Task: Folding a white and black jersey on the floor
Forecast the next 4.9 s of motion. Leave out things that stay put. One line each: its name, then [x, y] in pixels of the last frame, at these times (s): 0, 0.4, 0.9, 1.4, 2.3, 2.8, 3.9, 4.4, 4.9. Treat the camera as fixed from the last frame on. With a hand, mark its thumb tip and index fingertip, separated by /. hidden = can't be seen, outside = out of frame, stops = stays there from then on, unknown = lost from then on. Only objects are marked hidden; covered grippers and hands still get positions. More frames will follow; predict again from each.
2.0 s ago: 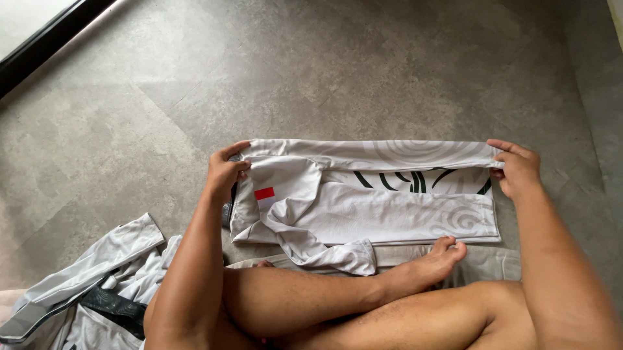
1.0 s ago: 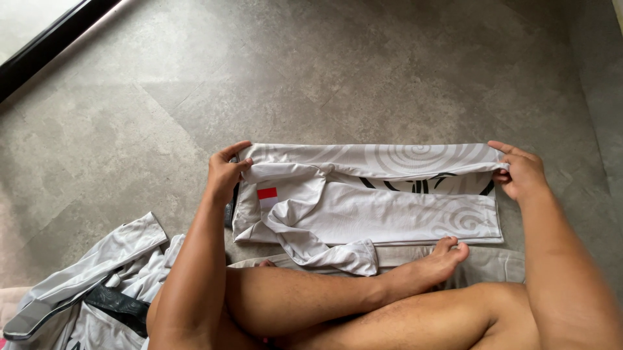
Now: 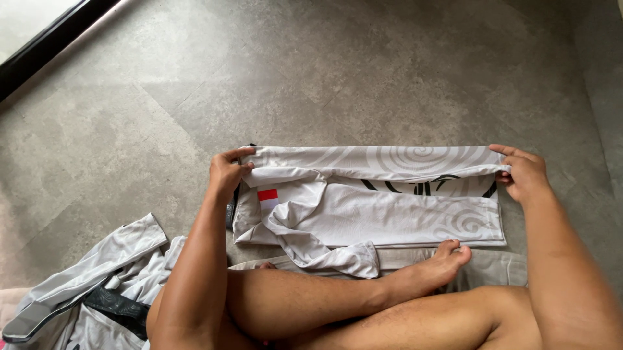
left hand: [252, 166]/[254, 150] [254, 159]/[254, 145] [252, 167]/[254, 146] [256, 152]/[244, 139] [314, 185]/[299, 149] [302, 171]/[284, 143] [247, 148]/[245, 142] stops
right hand: [500, 167]/[490, 149] [497, 167]/[488, 147] [494, 167]/[486, 149] [499, 153]/[496, 146] [422, 186]/[421, 160] [432, 177]/[433, 154] [487, 156]/[512, 146] [500, 153]/[504, 157] [488, 165]/[496, 165]

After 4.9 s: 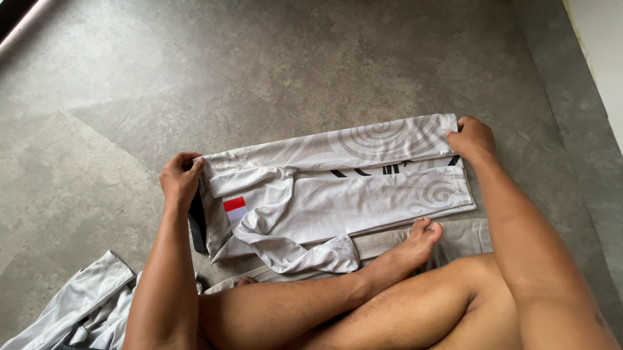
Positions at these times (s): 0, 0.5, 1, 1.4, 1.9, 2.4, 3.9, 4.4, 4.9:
right hand: [447, 134]/[455, 131] [454, 130]/[461, 118] [451, 145]/[459, 143] [455, 140]/[460, 117] [456, 133]/[448, 116] [453, 136]/[442, 114] [390, 142]/[400, 113] [332, 277]/[327, 254] [387, 191]/[373, 186]

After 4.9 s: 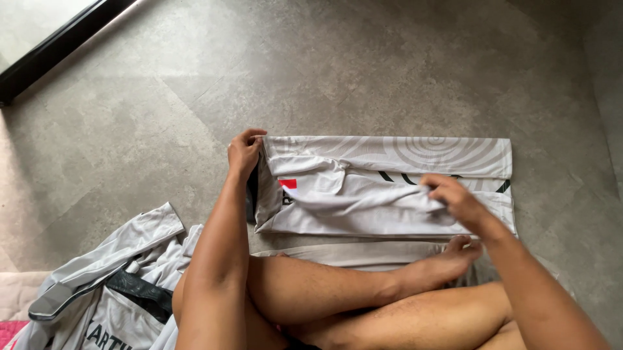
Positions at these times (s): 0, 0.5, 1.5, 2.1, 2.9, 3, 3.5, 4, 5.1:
left hand: [260, 139]/[265, 132] [256, 156]/[272, 143] [269, 145]/[267, 140] stops
right hand: [433, 199]/[419, 193] [467, 189]/[464, 186] [474, 176]/[474, 175] [490, 169]/[503, 157] [506, 172]/[519, 154] [507, 172]/[521, 158] [507, 162]/[505, 156] [510, 156]/[515, 152] [503, 169]/[506, 173]

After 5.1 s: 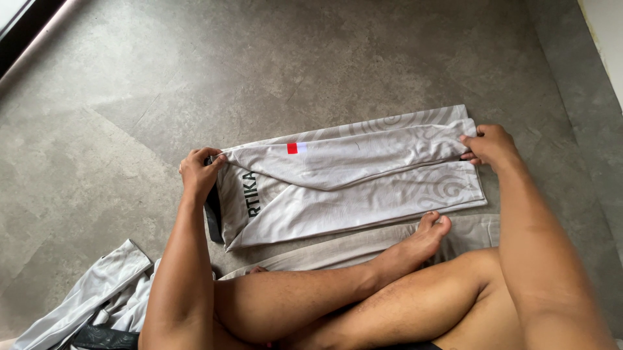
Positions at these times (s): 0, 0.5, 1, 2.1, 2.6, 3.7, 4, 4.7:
white and black long-sleeve jersey: [347, 176] [347, 176] [346, 177] [346, 176] [347, 176] [339, 175] [305, 177] [284, 186]
left hand: [225, 157]/[222, 154] [224, 157]/[222, 154] [225, 156]/[222, 155] [224, 156]/[221, 154] [254, 153]/[233, 134] [285, 174]/[254, 141] [248, 175]/[218, 144] [222, 174]/[192, 143]
right hand: [462, 138]/[465, 141] [462, 140]/[471, 125] [460, 133]/[469, 115] [461, 131]/[462, 113] [387, 147]/[390, 122] [422, 135]/[429, 115] [390, 142]/[394, 120] [403, 132]/[416, 103]

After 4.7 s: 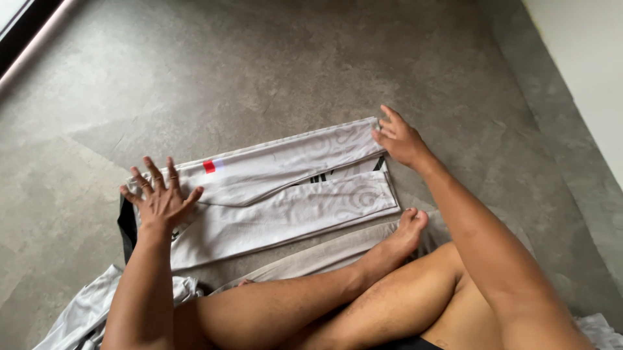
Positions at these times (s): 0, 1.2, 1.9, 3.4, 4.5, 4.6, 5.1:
left hand: [200, 188]/[168, 160] [380, 139]/[385, 141] [376, 136]/[379, 140] [347, 132]/[350, 131] [334, 136]/[338, 136] [337, 133]/[340, 132] [363, 149]/[371, 125]
right hand: [371, 134]/[382, 106] [382, 186]/[392, 174] [380, 181]/[386, 168] [364, 180]/[363, 169] [349, 187]/[349, 177] [350, 185]/[348, 177] [374, 177]/[379, 175]

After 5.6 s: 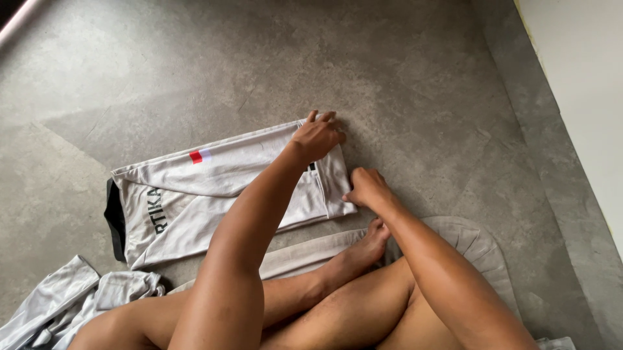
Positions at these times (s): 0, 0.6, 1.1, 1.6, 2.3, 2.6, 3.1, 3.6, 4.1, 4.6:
white and black long-sleeve jersey: [230, 192] [258, 177] [254, 175] [255, 182] [297, 168] [288, 169] [319, 158] [306, 161] stops
left hand: [332, 141]/[342, 142] [357, 115]/[359, 119] [315, 124]/[328, 117] [276, 156]/[277, 144] [301, 136]/[304, 129] [260, 157]/[262, 148] [296, 134]/[299, 125] [249, 155]/[251, 146] [242, 176]/[231, 162] [256, 180]/[242, 156]
right hand: [345, 199]/[356, 191] [374, 166]/[381, 159] [347, 188]/[339, 177] [299, 215]/[293, 208] [327, 194]/[328, 186] [289, 216]/[287, 209] [322, 196]/[324, 189] [285, 220]/[283, 212] [271, 219]/[265, 190] [278, 214]/[262, 199]

